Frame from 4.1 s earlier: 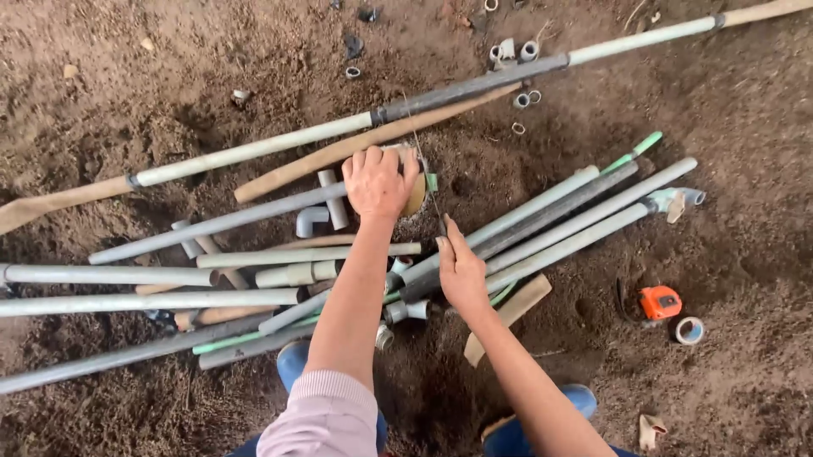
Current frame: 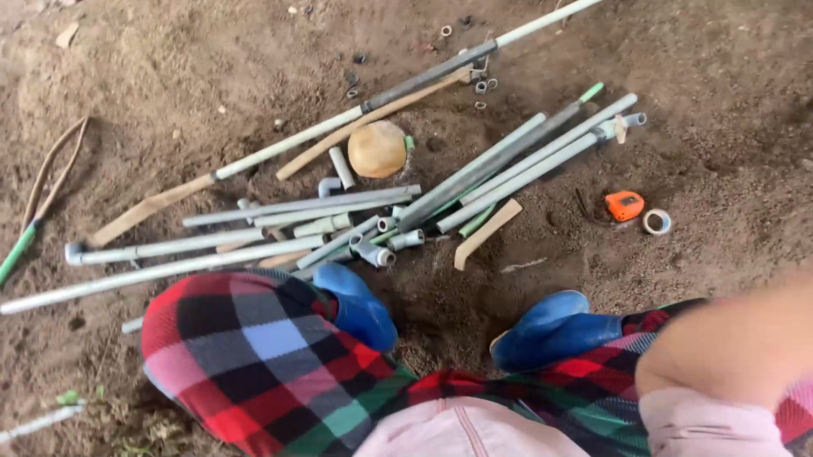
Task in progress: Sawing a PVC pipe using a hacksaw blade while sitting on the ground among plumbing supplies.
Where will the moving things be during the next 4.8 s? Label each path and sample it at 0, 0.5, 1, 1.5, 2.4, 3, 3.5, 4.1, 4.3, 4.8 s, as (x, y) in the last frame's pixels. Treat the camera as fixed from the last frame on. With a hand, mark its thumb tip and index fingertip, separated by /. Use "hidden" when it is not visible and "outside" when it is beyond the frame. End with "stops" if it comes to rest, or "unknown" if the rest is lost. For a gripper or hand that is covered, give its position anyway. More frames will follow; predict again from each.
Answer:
hacksaw blade with dark handle: hidden (563, 64) (615, 81) (627, 114) (536, 105) (518, 188) (448, 182) (416, 166) stops
blue-gray PVC pipe: (302, 206) (302, 206) (302, 206) (302, 206) (302, 206) (299, 199) (306, 159) stops
gray PVC elbow fitting: (371, 253) (371, 253) (371, 253) (371, 253) (385, 221) (467, 178) stops
left hand: (42, 173)/(43, 168) (249, 232)/(246, 228) (267, 272)/(268, 284) (362, 258)/(362, 209) (374, 236)/(372, 226) (390, 225)/(390, 198) (386, 166)/(386, 153) (398, 151)/(389, 141) (398, 146)/(388, 142) (399, 142)/(387, 146)

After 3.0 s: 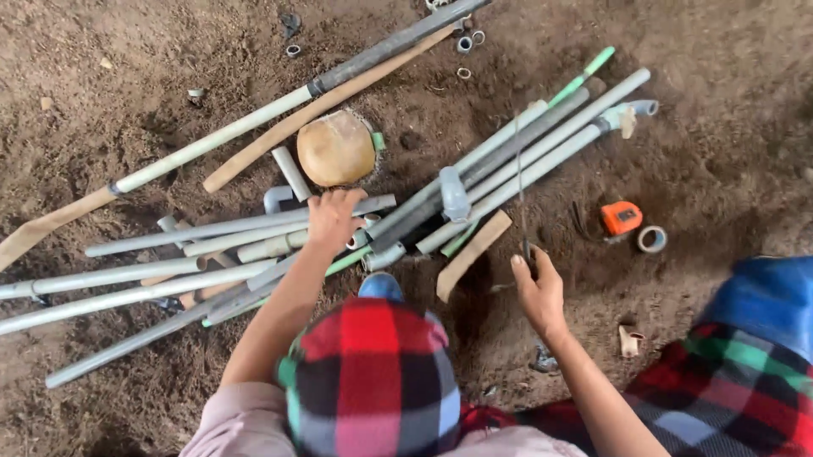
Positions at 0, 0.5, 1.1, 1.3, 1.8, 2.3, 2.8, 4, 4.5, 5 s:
hacksaw blade with dark handle: (521, 197) (430, 186) (388, 170) (382, 168) (385, 166) (380, 157) (380, 141) (377, 144) (375, 143) (381, 162)
blue-gray PVC pipe: (241, 226) (235, 193) (222, 185) (223, 185) (229, 183) (226, 181) (227, 180) (225, 184) stops
left hand: (363, 225)/(360, 194) (348, 168)/(346, 149) (363, 141)/(349, 126) (363, 135)/(348, 127) stops
right hand: (518, 255)/(523, 247) (460, 245)/(459, 228) (422, 230)/(419, 210) (417, 229)/(413, 208) (419, 228)/(414, 206) (413, 219)/(409, 200) (411, 203)/(407, 186) (405, 202)/(404, 184) (405, 203)/(403, 184) (411, 219)/(409, 198)

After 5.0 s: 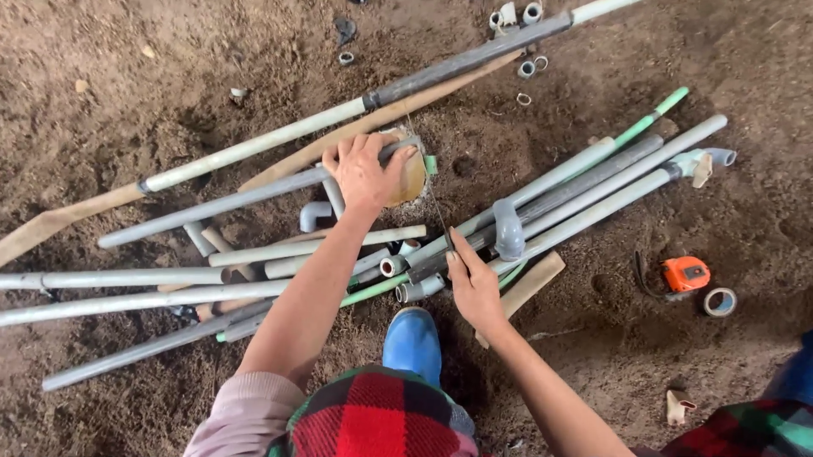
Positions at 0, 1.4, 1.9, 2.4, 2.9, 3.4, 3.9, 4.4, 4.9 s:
hacksaw blade with dark handle: (429, 184) (423, 156) (424, 163) (468, 201) (429, 192) (423, 192) (413, 166) stops
blue-gray PVC pipe: (259, 194) (259, 190) (259, 193) (256, 203) (260, 213) (251, 206) (257, 211) (260, 205) (254, 201)
left hand: (415, 149)/(395, 143) (413, 149)/(393, 142) (417, 151)/(393, 144) (397, 207)/(383, 137) (405, 163)/(387, 153) (403, 156)/(386, 150) (404, 161)/(386, 154) (402, 156)/(385, 148) (403, 154)/(386, 147)
right hand: (455, 251)/(453, 226) (446, 227)/(446, 204) (446, 237)/(448, 212) (483, 283)/(487, 259) (458, 268)/(460, 242) (452, 268)/(453, 242) (439, 245)/(441, 220) (435, 244)/(437, 218) (433, 250)/(435, 224)

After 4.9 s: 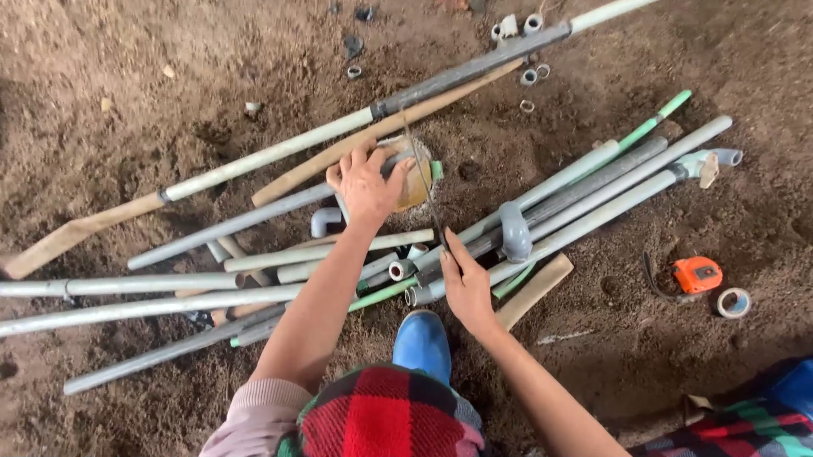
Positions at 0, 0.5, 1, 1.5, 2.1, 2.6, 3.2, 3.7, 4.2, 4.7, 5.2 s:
hacksaw blade with dark handle: (423, 178) (419, 174) (412, 154) (417, 161) (421, 166) (419, 158) (414, 161) (421, 174) (420, 172) (413, 158) (413, 150)
right hand: (443, 254)/(445, 229) (442, 244)/(444, 219) (439, 226)/(443, 202) (437, 230)/(441, 205) (438, 236)/(444, 212) (442, 232)/(445, 211) (445, 232)/(445, 214) (448, 247)/(448, 227) (445, 243)/(445, 225) (443, 231)/(442, 214) (439, 226)/(440, 208)

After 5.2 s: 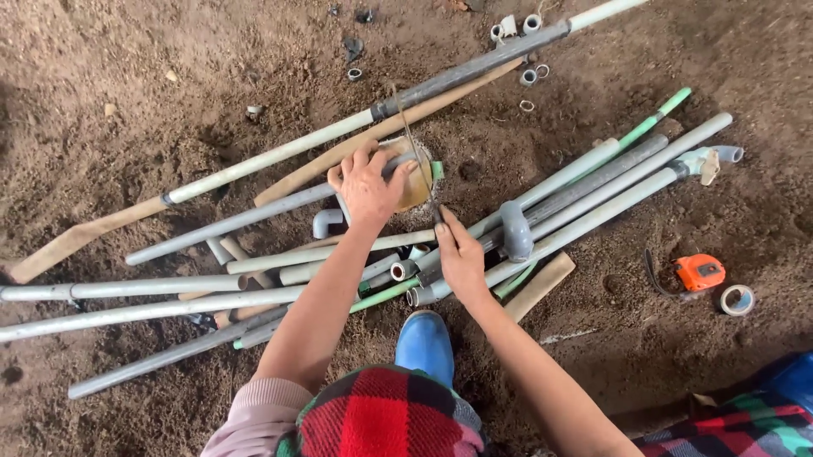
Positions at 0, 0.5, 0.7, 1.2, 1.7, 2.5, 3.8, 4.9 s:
hacksaw blade with dark handle: (417, 155) (425, 169) (424, 173) (419, 161) (419, 160) (419, 154) (423, 167) (428, 179)
right hand: (442, 231)/(443, 212) (449, 241)/(449, 223) (453, 242)/(451, 225) (446, 236)/(448, 219) (445, 240)/(447, 223) (445, 234)/(447, 216) (450, 241)/(451, 224) (454, 255)/(452, 239)

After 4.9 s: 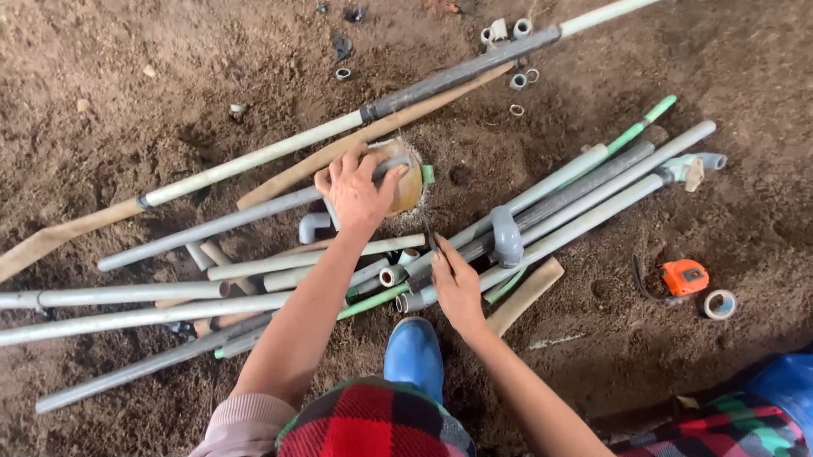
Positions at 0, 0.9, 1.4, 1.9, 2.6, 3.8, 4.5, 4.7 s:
hacksaw blade with dark handle: (413, 178) (409, 168) (407, 159) (412, 179) (407, 165) (408, 170) (417, 189) (410, 171)
right hand: (439, 253)/(437, 237) (432, 240)/(436, 223) (436, 237)/(438, 220) (438, 251)/(440, 231) (437, 241)/(438, 224) (437, 247)/(439, 231) (440, 262)/(444, 247) (438, 246)/(441, 230)

